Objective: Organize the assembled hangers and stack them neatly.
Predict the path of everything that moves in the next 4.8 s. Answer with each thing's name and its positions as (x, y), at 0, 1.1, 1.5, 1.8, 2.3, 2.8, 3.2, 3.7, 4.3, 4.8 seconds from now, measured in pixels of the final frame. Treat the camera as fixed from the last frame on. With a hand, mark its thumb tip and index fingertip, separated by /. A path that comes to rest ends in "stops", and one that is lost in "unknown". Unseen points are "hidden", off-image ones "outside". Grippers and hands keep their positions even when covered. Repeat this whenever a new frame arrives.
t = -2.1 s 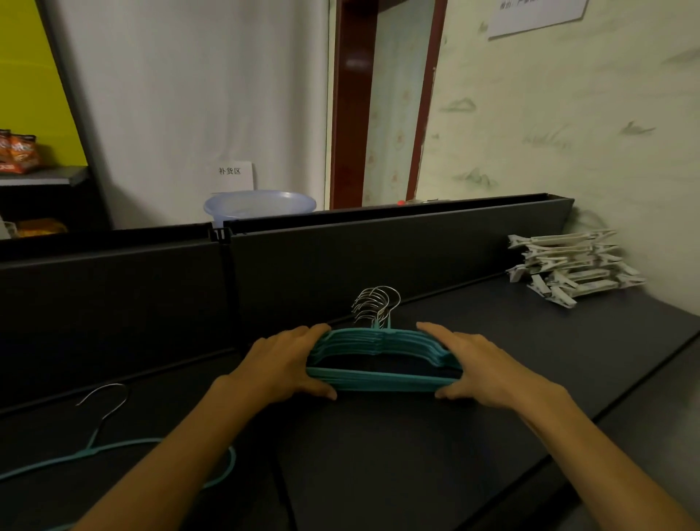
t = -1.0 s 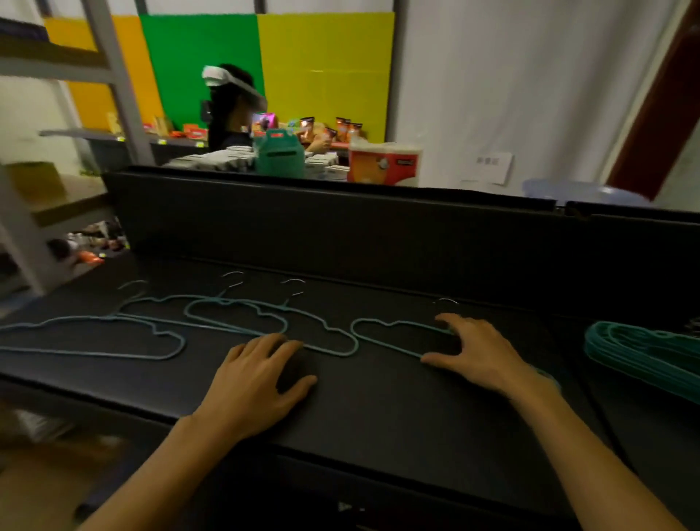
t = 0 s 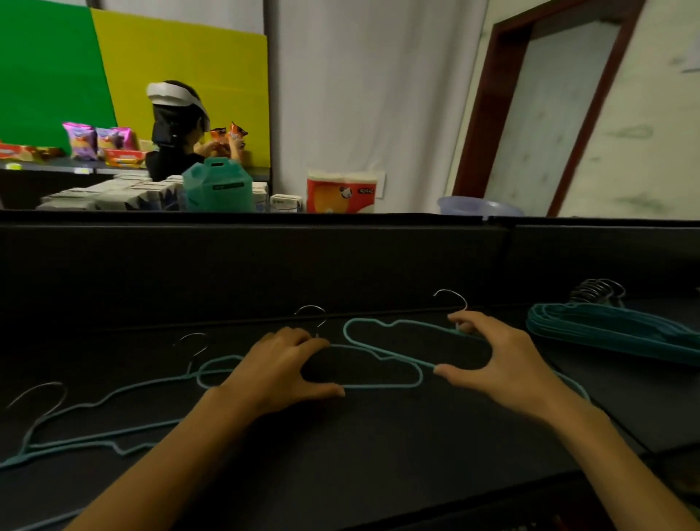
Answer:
teal hanger: (459, 353) outside outside (665, 324) (636, 322) hidden hidden hidden hidden hidden
teal hanger: (311, 367) (583, 328) (577, 334) hidden hidden hidden hidden hidden hidden hidden
teal hanger: (148, 405) (148, 405) (148, 405) (148, 405) (148, 405) (148, 405) (148, 405) (182, 396) (372, 360) (681, 359)
teal hanger: (49, 482) (49, 482) (49, 482) (49, 482) (49, 482) (49, 482) (49, 482) (15, 500) (214, 420) (493, 369)
left hand: (343, 390)/(334, 335) (693, 339)/(648, 299) (678, 340)/(636, 297) (612, 327)/(556, 286) (574, 336)/(522, 298) (437, 358)/(400, 325) (219, 411)/(198, 370) outside (199, 464)/(209, 376) (542, 398)/(495, 324)
right hand: (437, 373)/(444, 315) outside outside (665, 327)/(662, 290) (639, 322)/(625, 287) (484, 333)/(473, 292) (295, 370)/(297, 317) (154, 429)/(173, 364) (353, 385)/(370, 325) (676, 381)/(686, 341)

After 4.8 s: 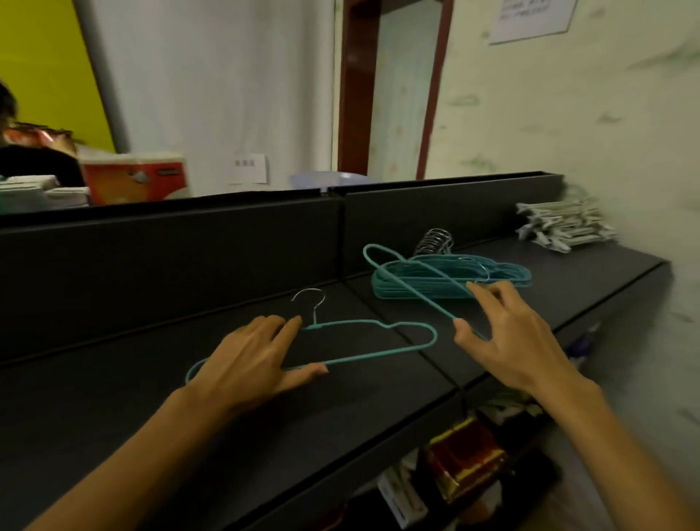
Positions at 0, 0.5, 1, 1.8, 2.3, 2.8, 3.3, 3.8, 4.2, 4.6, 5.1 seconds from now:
stack of teal hangers: (451, 276) (451, 276) (451, 276) (439, 283) (439, 284) (435, 286) (432, 287) (436, 287) (432, 290) (398, 298) (397, 307)
teal hanger: (462, 298) (553, 234) (529, 239) (458, 265) hidden hidden hidden hidden hidden hidden hidden
teal hanger: (314, 346) (419, 280) (418, 288) hidden hidden hidden hidden hidden hidden hidden hidden
left hand: (319, 373)/(308, 300) (478, 275)/(441, 237) (478, 274)/(445, 238) (420, 275)/(396, 250) (419, 281)/(403, 256) (411, 295)/(402, 265) (416, 292)/(407, 259) (408, 295)/(406, 266) (407, 297)/(404, 268) (372, 317)/(374, 277) (366, 330)/(379, 281)
right hand: (450, 320)/(466, 280) (560, 243)/(561, 223) (539, 245)/(535, 222) (462, 279)/(454, 238) (491, 293)/(483, 238) (495, 295)/(484, 238) (495, 298)/(484, 242) (503, 294)/(493, 242) (495, 295)/(484, 257) (466, 299)/(458, 259) (470, 245)/(442, 251)

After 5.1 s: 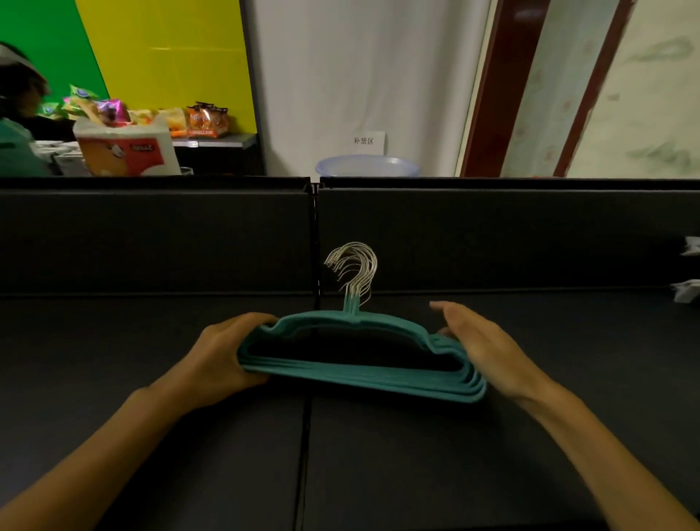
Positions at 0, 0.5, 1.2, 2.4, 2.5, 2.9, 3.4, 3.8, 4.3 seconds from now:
stack of teal hangers: (359, 354) (341, 381) (328, 377) (332, 378) (333, 377) (334, 375) (330, 382) (328, 381) (247, 351)
left hand: (272, 375)/(285, 319) (277, 410)/(276, 316) (279, 398)/(275, 322) (271, 391)/(268, 323) (270, 387)/(267, 325) (273, 394)/(273, 325) (257, 406)/(267, 337) (260, 394)/(273, 331) (180, 307)/(201, 337)
right hand: (448, 304)/(424, 297) (426, 361)/(426, 337) (425, 355)/(421, 322) (412, 383)/(411, 324) (411, 382)/(405, 327) (407, 387)/(404, 329) (409, 411)/(402, 338) (408, 383)/(397, 330) (317, 308)/(329, 326)

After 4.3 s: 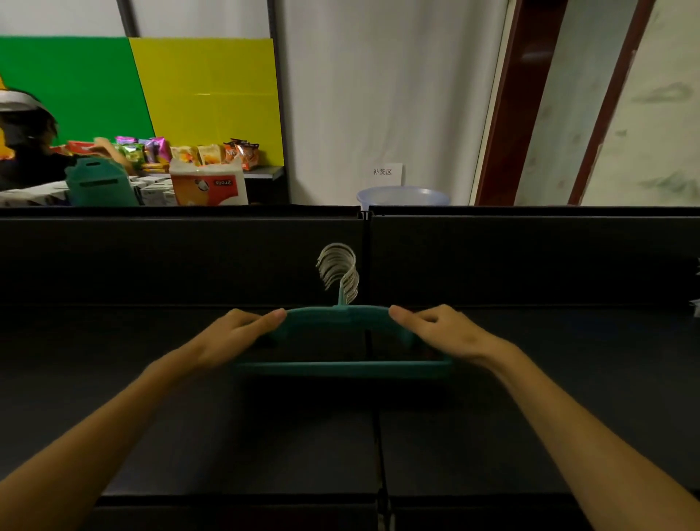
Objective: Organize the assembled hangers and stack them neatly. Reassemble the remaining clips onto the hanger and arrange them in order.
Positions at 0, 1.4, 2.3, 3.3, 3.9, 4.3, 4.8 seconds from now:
stack of teal hangers: (343, 339) (333, 334) (338, 333) (368, 335) stops
left hand: (284, 307)/(287, 336) (238, 297)/(269, 315) (283, 369)/(275, 307) outside outside outside outside
right hand: (392, 308)/(390, 329) (416, 302)/(405, 316) (394, 368)/(405, 304) outside outside outside outside

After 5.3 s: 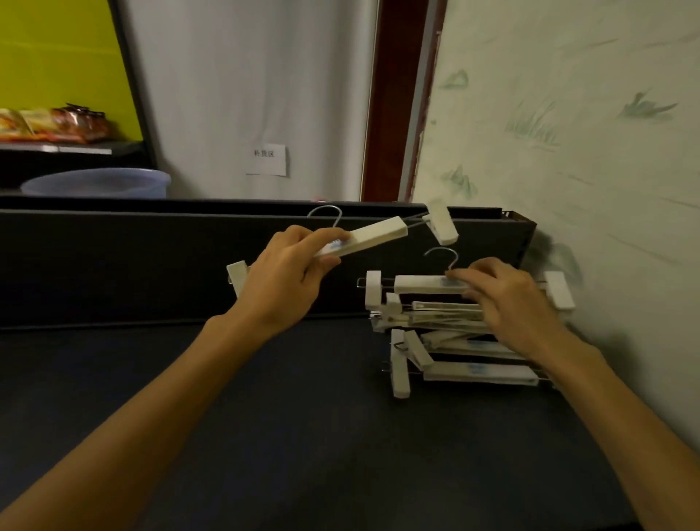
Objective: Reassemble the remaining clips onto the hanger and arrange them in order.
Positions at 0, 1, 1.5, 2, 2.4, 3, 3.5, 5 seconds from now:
white clip hanger: (345, 243) (130, 357) (98, 360) stops
white clip hanger: (459, 285) (97, 470) (76, 435) (37, 405) (76, 391) stops
white clip hanger: hidden hidden hidden hidden hidden hidden (461, 311) (446, 257)
white clip hanger: hidden hidden hidden hidden hidden hidden (462, 327) (454, 311)
left hand: (333, 258)/(345, 230) (83, 368)/(107, 345) (32, 346)/(57, 317) outside outside (195, 414)/(217, 370) (430, 296)/(433, 274) (426, 267)/(439, 248)
right hand: (470, 295)/(451, 272) (91, 491)/(62, 458) (71, 467)/(32, 433) (71, 418)/(54, 391) (55, 406)/(54, 378) (350, 433)/(359, 385) (515, 363)/(511, 330) (457, 314)/(435, 295)

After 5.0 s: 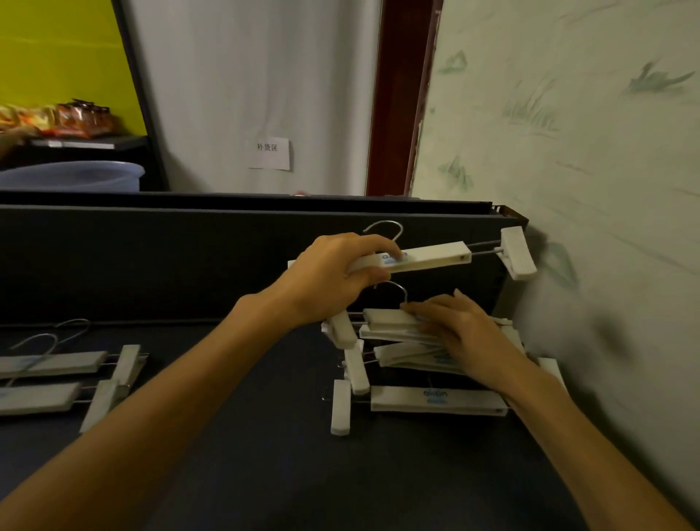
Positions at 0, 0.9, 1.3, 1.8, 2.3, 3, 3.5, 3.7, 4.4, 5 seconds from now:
white clip hanger: (399, 259) (327, 267) (340, 299) (334, 312) (224, 313) outside outside outside outside outside
white clip hanger: (421, 320) (406, 324) (423, 360) (400, 356) (277, 394) outside outside outside outside outside
left hand: (385, 270)/(401, 248) (318, 279)/(335, 252) (331, 309)/(345, 284) (327, 326)/(337, 301) (222, 329)/(237, 298) outside outside outside outside outside
right hand: (430, 321)/(405, 300) (424, 332)/(383, 307) (444, 364)/(406, 339) (417, 362)/(384, 338) (314, 411)/(271, 374) outside outside outside outside outside

